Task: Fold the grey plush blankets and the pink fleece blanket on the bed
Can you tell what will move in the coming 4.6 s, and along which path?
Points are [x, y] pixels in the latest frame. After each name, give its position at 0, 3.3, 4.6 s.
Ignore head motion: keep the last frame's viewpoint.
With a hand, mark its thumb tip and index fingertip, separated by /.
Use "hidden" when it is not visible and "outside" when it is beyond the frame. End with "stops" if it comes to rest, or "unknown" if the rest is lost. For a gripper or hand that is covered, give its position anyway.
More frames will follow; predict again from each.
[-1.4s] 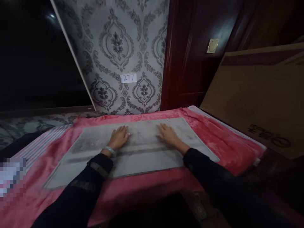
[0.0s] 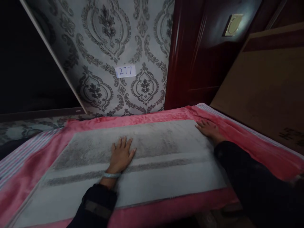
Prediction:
left hand: [133, 149]/[131, 139] [125, 212]/[126, 191] [91, 179]/[89, 163]
right hand: [195, 123]/[196, 119] [219, 156]/[221, 149] [147, 190]/[141, 175]

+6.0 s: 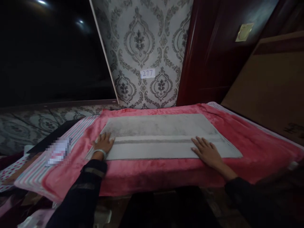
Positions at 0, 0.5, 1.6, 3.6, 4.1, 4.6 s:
grey plush blanket: [159, 134] [159, 134] [159, 134] [159, 134] [168, 133] [174, 135]
left hand: [113, 138]/[110, 133] [133, 131]/[132, 126] [129, 117]/[125, 115] [101, 134]/[100, 136] [134, 118]/[135, 118] [171, 138]/[171, 133]
right hand: [193, 148]/[191, 140] [175, 134]/[173, 127] [188, 115]/[189, 112] [207, 130]/[208, 127] stops

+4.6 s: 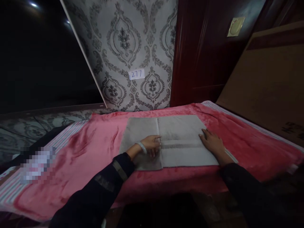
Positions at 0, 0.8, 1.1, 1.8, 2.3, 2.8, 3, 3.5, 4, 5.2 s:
grey plush blanket: [164, 141] [161, 139] [164, 140] [167, 140] [167, 138] [167, 138] [162, 141] [160, 139] [137, 144] [142, 144]
left hand: [160, 145]/[161, 139] [123, 139]/[124, 135] [128, 142]/[128, 137] [130, 145]/[129, 136] [135, 160]/[134, 146] [131, 162]/[131, 152] [127, 157]/[126, 148] [131, 160]/[137, 150] [92, 169]/[98, 162] [123, 159]/[121, 147]
right hand: [200, 134]/[201, 130] [156, 133]/[152, 126] [163, 134]/[159, 126] [166, 142]/[164, 133] [130, 129]/[131, 121] [136, 127]/[136, 121] [144, 123]/[144, 120] [148, 116]/[148, 114] [122, 125]/[123, 121] [179, 136]/[181, 128]

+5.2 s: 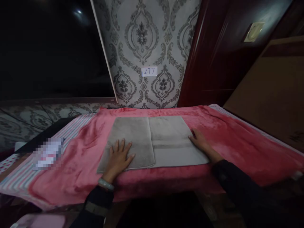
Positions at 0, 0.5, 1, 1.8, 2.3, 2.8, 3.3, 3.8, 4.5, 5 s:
grey plush blanket: [152, 141] [151, 141] [134, 143] [137, 141] [137, 140] [135, 141] stops
left hand: [133, 154]/[131, 142] [160, 161]/[158, 148] [122, 142]/[126, 139] [125, 147]/[127, 141] [128, 125]/[126, 124] unknown
right hand: [188, 136]/[189, 129] [188, 136]/[185, 133] [124, 145]/[121, 140] [163, 141]/[162, 137] [163, 142]/[160, 138] [163, 142]/[159, 140] [162, 142]/[159, 140] [156, 143]/[153, 136] [141, 160]/[140, 148] [147, 146]/[143, 140]

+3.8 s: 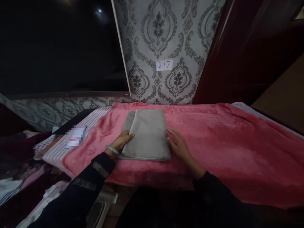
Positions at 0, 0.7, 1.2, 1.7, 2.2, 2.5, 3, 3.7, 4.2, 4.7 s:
left hand: [138, 136]/[137, 134] [137, 141]/[135, 133] [136, 139]/[133, 135] [134, 140]/[133, 133] [134, 140]/[135, 132] [135, 142]/[135, 133] [143, 139]/[140, 128] [152, 156]/[147, 140] [146, 130]/[149, 124] [148, 123]/[144, 117]
right hand: [167, 137]/[164, 129] [151, 151]/[150, 140] [157, 139]/[154, 133] [159, 113]/[157, 111] [161, 114]/[161, 115] [158, 112]/[157, 113] [144, 117]/[141, 113] [139, 120]/[138, 115] [149, 126]/[148, 121] [149, 129]/[149, 123]

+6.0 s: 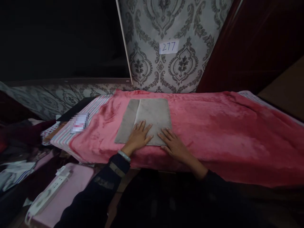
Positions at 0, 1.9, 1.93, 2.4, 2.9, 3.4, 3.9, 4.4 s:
grey plush blanket: [146, 120] [144, 107] [146, 106] [156, 99] [165, 128] [161, 118] [158, 122] [159, 121]
left hand: [152, 136]/[151, 125] [139, 93]/[139, 98] [143, 89]/[141, 95] [125, 61]/[124, 70] [143, 115]/[141, 119] [136, 100]/[135, 101] [150, 113]/[148, 107] [146, 111]/[145, 106]
right hand: [160, 146]/[157, 135] [153, 129]/[149, 126] [153, 129]/[149, 126] [213, 100]/[202, 100] [196, 118]/[193, 122] [194, 112]/[193, 111] [189, 127]/[187, 125] [186, 130]/[182, 125]

